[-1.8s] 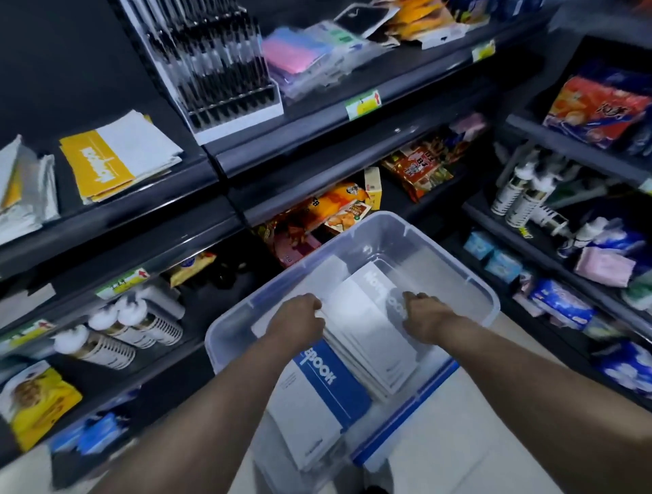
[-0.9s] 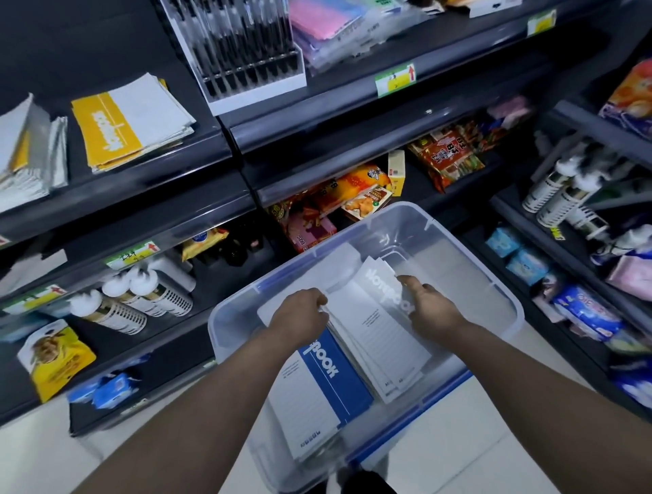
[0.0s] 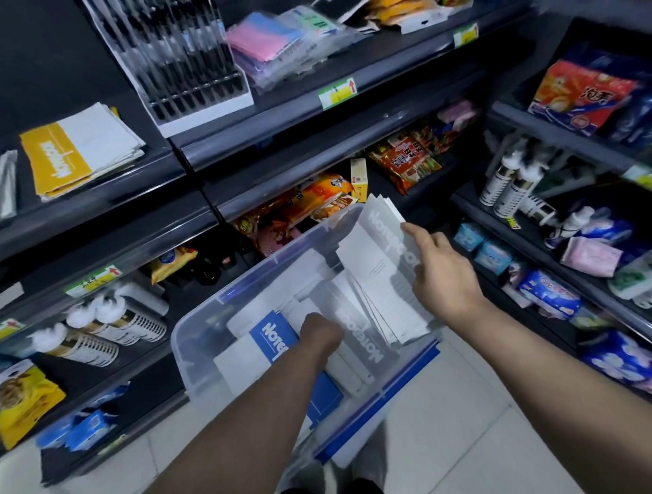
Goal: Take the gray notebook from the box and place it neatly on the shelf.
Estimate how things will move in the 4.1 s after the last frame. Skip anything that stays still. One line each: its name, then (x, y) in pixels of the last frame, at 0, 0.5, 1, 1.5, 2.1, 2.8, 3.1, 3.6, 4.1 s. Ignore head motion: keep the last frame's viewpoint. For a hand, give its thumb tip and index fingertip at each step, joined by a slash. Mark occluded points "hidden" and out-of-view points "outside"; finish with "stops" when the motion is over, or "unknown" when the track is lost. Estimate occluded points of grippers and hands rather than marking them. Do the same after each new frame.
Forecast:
stack of gray notebooks: (387, 269) (395, 259) (355, 273) outside outside outside outside outside outside
stack of gray notebooks: (346, 331) (345, 322) (287, 301) outside outside outside outside outside outside
left hand: (334, 333)/(331, 336) (346, 326)/(328, 322) (259, 302)/(249, 253) outside unknown
right hand: (425, 270)/(405, 217) (431, 264)/(411, 211) (389, 265)/(375, 216) (119, 307)/(82, 235) outside outside outside outside outside

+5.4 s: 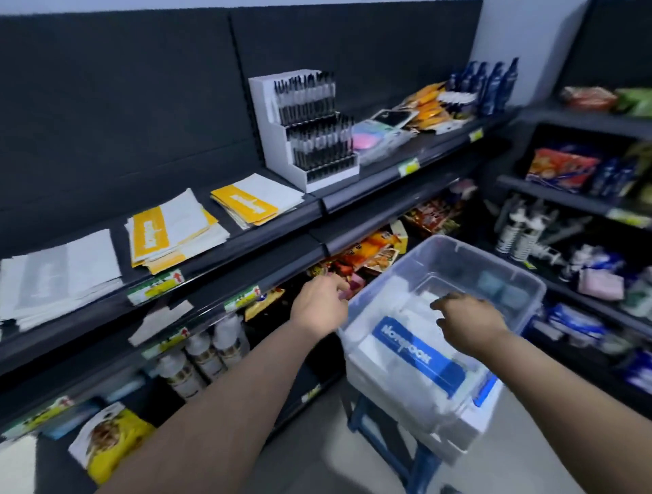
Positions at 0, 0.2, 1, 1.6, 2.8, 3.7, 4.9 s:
stack of gray notebooks: (433, 324) (433, 324) (450, 328) (467, 273) (461, 294) (472, 291) (194, 316)
stack of blue notebooks: (410, 365) (410, 365) (410, 365) (416, 367) (414, 375) (422, 335) outside
left hand: (338, 297)/(349, 286) (396, 285)/(394, 276) (395, 312)/(388, 306) (396, 321)/(388, 320) (407, 352)/(424, 337) (417, 317)/(411, 312) outside
right hand: (438, 314)/(428, 301) (475, 306)/(463, 295) (453, 332)/(453, 314) (482, 270)/(477, 260) (474, 288)/(471, 277) (482, 285)/(480, 276) (214, 302)/(199, 254)

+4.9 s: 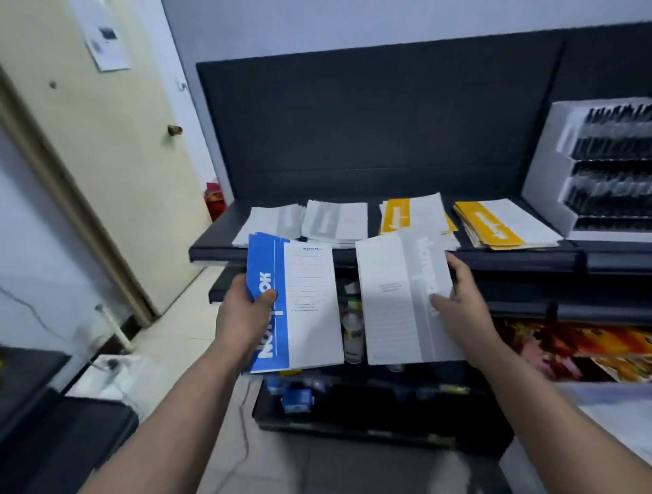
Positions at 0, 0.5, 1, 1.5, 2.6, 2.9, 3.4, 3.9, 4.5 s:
stack of gray notebooks: (335, 221) (335, 221) (335, 221) (335, 221) (335, 221) (335, 221) (351, 218) (358, 220) (352, 210)
stack of gray notebooks: (410, 297) (326, 244) (270, 220) (276, 229) (294, 226) stops
stack of blue notebooks: (293, 303) (218, 256) (190, 212) (203, 221) (231, 226) stops
stack of yellow notebooks: (416, 218) (416, 218) (416, 218) (416, 218) (416, 218) (418, 221) (428, 222) (434, 217) (423, 209)
left hand: (269, 286)/(268, 280) (196, 245)/(193, 245) (173, 205)/(167, 205) (193, 216)/(189, 216) (255, 204)/(255, 195) (313, 214)/(320, 203) (344, 226)/(349, 219) (338, 218)/(336, 207) (359, 215)/(369, 212)
right hand: (435, 296)/(442, 251) (336, 236)/(346, 206) (280, 203)/(283, 191) (252, 230)/(260, 221) (299, 215)/(300, 209) (364, 227)/(364, 210) (399, 241)/(391, 217) (410, 242)/(400, 216) (393, 233)/(384, 217)

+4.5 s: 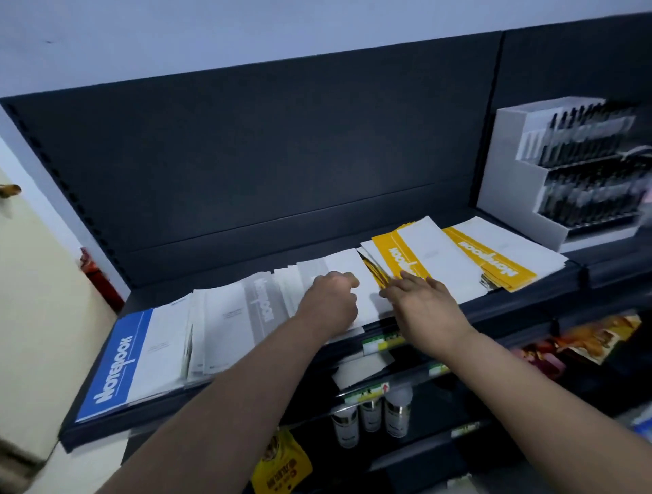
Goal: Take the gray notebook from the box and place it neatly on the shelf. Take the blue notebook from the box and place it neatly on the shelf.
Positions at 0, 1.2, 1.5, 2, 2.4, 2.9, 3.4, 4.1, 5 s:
stack of gray notebooks: (334, 285) hidden hidden hidden (358, 294) (358, 294) (358, 294) (358, 294) hidden
gray notebook: hidden outside outside outside outside outside outside (405, 428) (255, 289)
stack of gray notebooks: hidden outside outside outside outside outside outside outside (375, 254)
left hand: (347, 292)/(355, 279) outside outside outside outside outside outside (361, 435)/(329, 368) (221, 297)/(199, 267)
right hand: (401, 307)/(379, 284) outside outside outside outside outside outside outside (394, 260)/(406, 215)

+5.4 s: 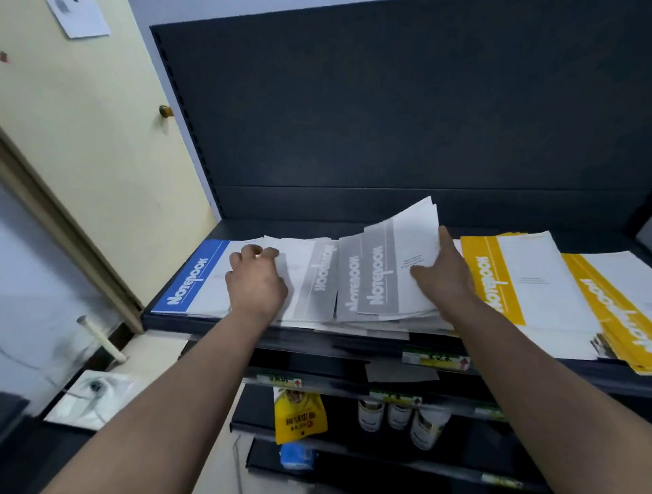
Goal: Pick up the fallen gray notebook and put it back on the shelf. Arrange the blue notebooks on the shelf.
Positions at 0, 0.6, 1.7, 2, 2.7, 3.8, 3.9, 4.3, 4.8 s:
gray notebook: (301, 278) (273, 295) hidden hidden hidden hidden hidden hidden hidden
stack of gray notebooks: (389, 265) (399, 276) stops
gray notebook: hidden outside outside outside outside (331, 251) (355, 251) (294, 278) (277, 273)
left hand: (272, 277)/(271, 250) (164, 384)/(186, 362) outside outside outside (300, 247)/(309, 243) (328, 245)/(332, 242) (275, 247)/(263, 232) (174, 268)/(175, 269)
right hand: (415, 267)/(434, 228) (282, 392)/(264, 357) outside outside outside (412, 269)/(402, 248) (419, 251)/(409, 232) (328, 253)/(318, 239) (219, 286)/(226, 277)

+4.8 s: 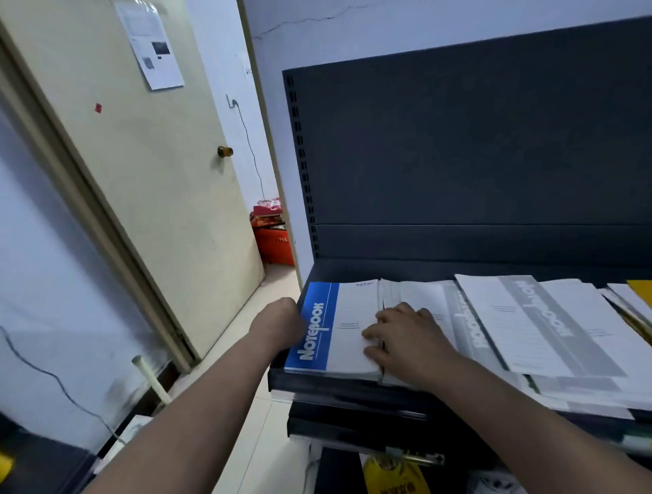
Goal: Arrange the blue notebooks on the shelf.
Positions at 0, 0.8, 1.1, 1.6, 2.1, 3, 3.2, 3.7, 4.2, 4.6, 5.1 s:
stack of blue notebooks: (336, 326) (321, 312) (318, 277) (326, 281) (319, 303) (327, 330) (325, 323) stops
gray notebook: (443, 326) (443, 326) (443, 326) (443, 326) (443, 326) (443, 326) (443, 326) (443, 326) (443, 326) (443, 326) (455, 331)
left hand: (296, 317)/(292, 316) (307, 297)/(297, 290) (293, 271)/(288, 258) (311, 289)/(304, 266) (307, 293)/(292, 268) (313, 317)/(312, 296) (311, 307)/(315, 291) (391, 300)/(390, 286) (402, 309)/(397, 305) (418, 314)/(404, 305) (437, 294)/(417, 293)
right hand: (364, 341)/(361, 328) (362, 325)/(371, 284) (354, 281)/(363, 243) (371, 293)/(363, 252) (362, 294)/(353, 280) (366, 324)/(359, 318) (364, 322)/(358, 316) (471, 317)/(465, 313) (479, 328)/(470, 319) (473, 342)/(469, 322) (475, 343)/(472, 319)

